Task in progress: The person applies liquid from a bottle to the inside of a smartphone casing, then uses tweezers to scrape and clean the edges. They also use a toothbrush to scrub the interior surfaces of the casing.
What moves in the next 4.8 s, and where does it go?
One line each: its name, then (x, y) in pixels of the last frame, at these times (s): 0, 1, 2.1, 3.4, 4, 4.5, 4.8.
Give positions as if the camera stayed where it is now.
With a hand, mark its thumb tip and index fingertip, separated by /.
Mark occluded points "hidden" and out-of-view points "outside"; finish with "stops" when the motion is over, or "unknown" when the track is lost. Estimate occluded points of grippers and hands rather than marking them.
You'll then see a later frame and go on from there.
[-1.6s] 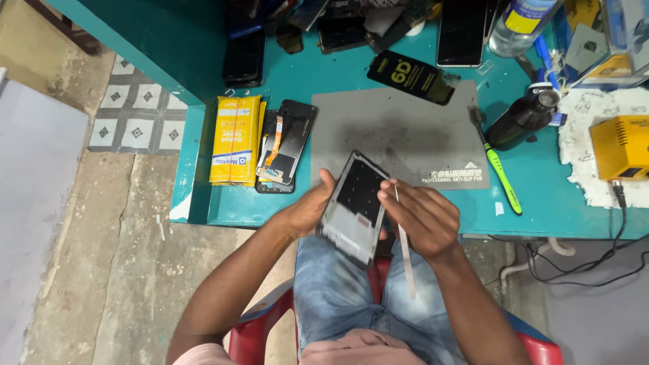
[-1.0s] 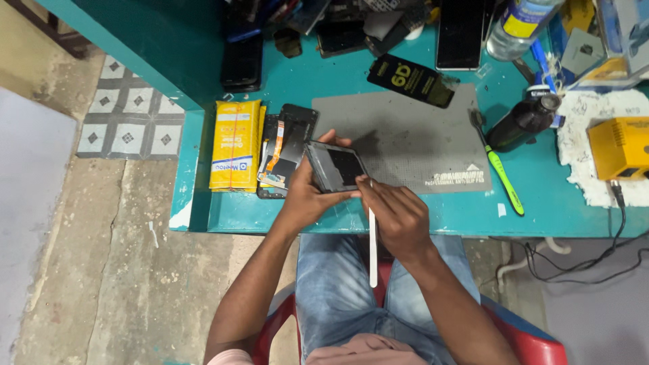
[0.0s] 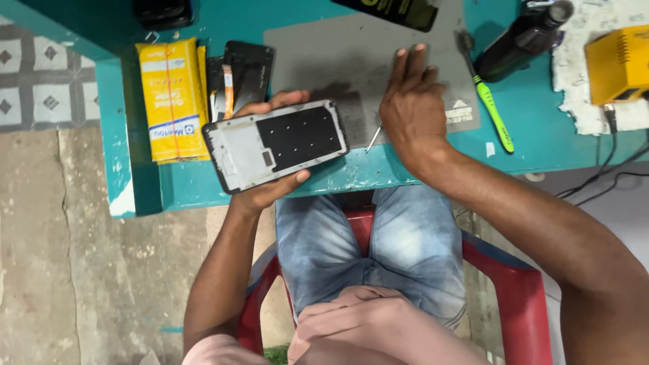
smartphone casing: (276, 146) (254, 195) (282, 204) (286, 203) stops
dark liquid bottle: (520, 44) (490, 89) (470, 153) (474, 156) (475, 158) stops
left hand: (311, 173)/(271, 114) (305, 252)/(246, 134) (328, 266)/(281, 143) (334, 263)/(286, 150) (332, 262)/(287, 144) stops
right hand: (412, 85)/(407, 45) (466, 109)/(520, 64) (466, 175)/(448, 163) (461, 174)/(448, 172) (465, 175)/(447, 176) (464, 175)/(442, 179) (461, 179)/(446, 182)

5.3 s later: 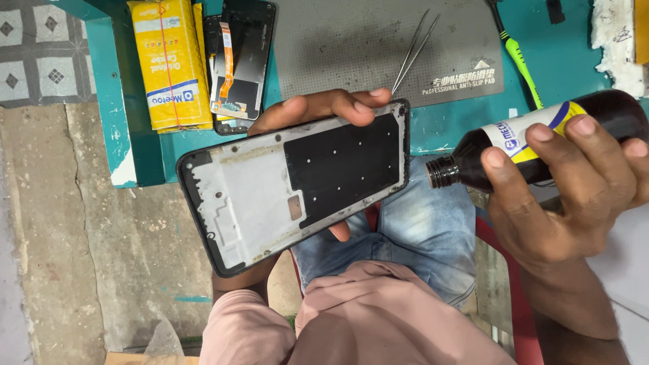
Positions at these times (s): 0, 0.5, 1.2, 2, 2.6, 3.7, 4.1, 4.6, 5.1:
smartphone casing: (294, 182) (296, 185) (290, 184) (294, 184) (298, 183) (314, 79) (320, 76) (318, 80) (317, 74)
dark liquid bottle: (536, 138) (535, 140) (531, 143) (524, 147) (521, 148) (614, 9) stops
green and black toothbrush: (513, 49) (513, 49) (513, 49) (513, 49) (513, 49) (513, 49) (513, 49) (533, 52) (544, 61)
left hand: (350, 248)/(300, 122) (351, 247)/(301, 117) (352, 245)/(306, 115) (352, 245)/(309, 113) (350, 246)/(306, 119) (355, 123)/(309, 37) (354, 115)/(312, 27) (355, 121)/(315, 34) (353, 123)/(315, 35)
right hand: (496, 161)/(487, 160) (493, 161)/(485, 162) (498, 165)/(486, 163) (505, 168)/(476, 169) (503, 168)/(473, 170) (555, 38)/outside (424, 97)/(413, 56) (522, 109)/(508, 88) (469, 98)/(445, 61)

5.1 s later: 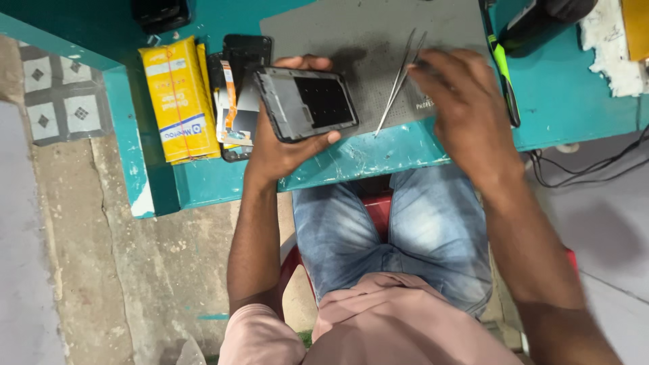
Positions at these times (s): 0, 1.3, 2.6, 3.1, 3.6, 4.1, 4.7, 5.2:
smartphone casing: (307, 103) (311, 108) (330, 102) (332, 104) (332, 107) stops
metal tweezers: (400, 82) (398, 81) (388, 92) (386, 97) (386, 98) (382, 97) (382, 97) (398, 95)
left hand: (344, 142)/(302, 71) (339, 149)/(269, 74) (348, 153)/(310, 64) (350, 155)/(315, 68) (349, 153)/(316, 70) (351, 153)/(319, 77) (352, 155)/(321, 79) (349, 153)/(314, 76)
right hand: (451, 108)/(423, 78) (369, 113)/(382, 90) (352, 126)/(379, 96) (354, 128)/(378, 98) (354, 128)/(376, 100) (354, 130)/(373, 101) (359, 131)/(373, 105) (366, 126)/(384, 99)

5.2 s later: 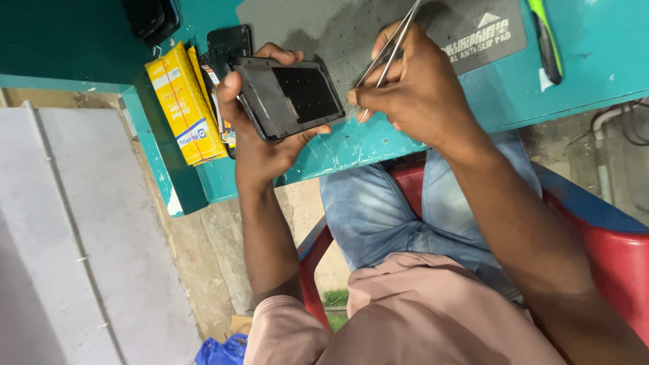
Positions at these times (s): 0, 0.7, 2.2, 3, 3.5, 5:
smartphone casing: (289, 97) (281, 98) (276, 94) (279, 95) (280, 96) (285, 87)
metal tweezers: (392, 45) (380, 164) (393, 56) (387, 48) (384, 47) (381, 49)
left hand: (338, 134)/(240, 76) (333, 137)/(236, 73) (329, 136)/(222, 76) (332, 135)/(224, 73) (332, 135)/(225, 75) (335, 129)/(239, 56)
right hand: (359, 94)/(379, 53) (394, 124)/(376, 110) (343, 93)/(357, 80) (345, 91)/(357, 75) (347, 98)/(357, 78) (345, 97)/(357, 82)

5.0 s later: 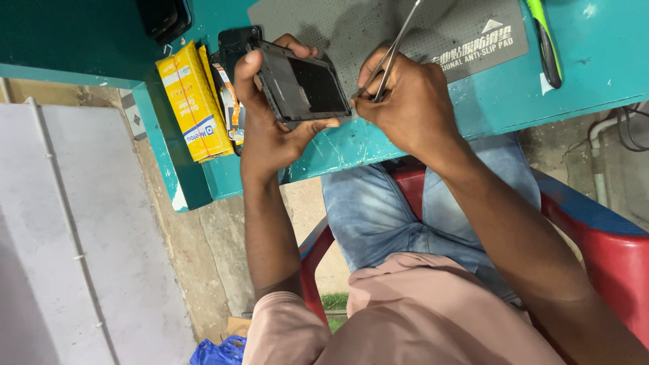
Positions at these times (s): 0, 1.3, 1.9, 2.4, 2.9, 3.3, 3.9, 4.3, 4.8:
smartphone casing: (299, 84) (301, 87) (289, 86) (284, 86) (288, 87) (290, 82) (290, 87) stops
metal tweezers: (390, 53) (393, 52) (368, 127) (352, 144) (417, 63) (412, 61) (401, 52) stops
left hand: (345, 128)/(259, 51) (345, 128)/(260, 57) (335, 128)/(244, 60) (330, 124)/(243, 53) (332, 127)/(241, 56) (336, 129)/(243, 55) (336, 132)/(242, 63) stops
right hand: (354, 99)/(366, 84) (360, 103)/(367, 82) (375, 108)/(366, 104) (370, 119)/(355, 99) (359, 94)/(374, 69) (368, 85)/(377, 61) (357, 89)/(373, 70) stops

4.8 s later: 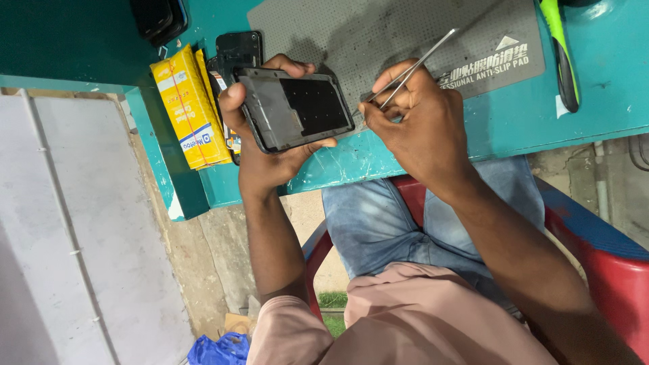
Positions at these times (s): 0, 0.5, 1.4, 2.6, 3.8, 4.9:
smartphone casing: (295, 108) (294, 107) (297, 110) (313, 118) (314, 126) (311, 132)
metal tweezers: (411, 71) (405, 70) (400, 72) (399, 71) (395, 68) (398, 75)
left hand: (341, 150)/(243, 86) (341, 148)/(245, 86) (342, 150)/(248, 89) (355, 153)/(285, 104) (355, 155)/(293, 122) (355, 155)/(288, 132)

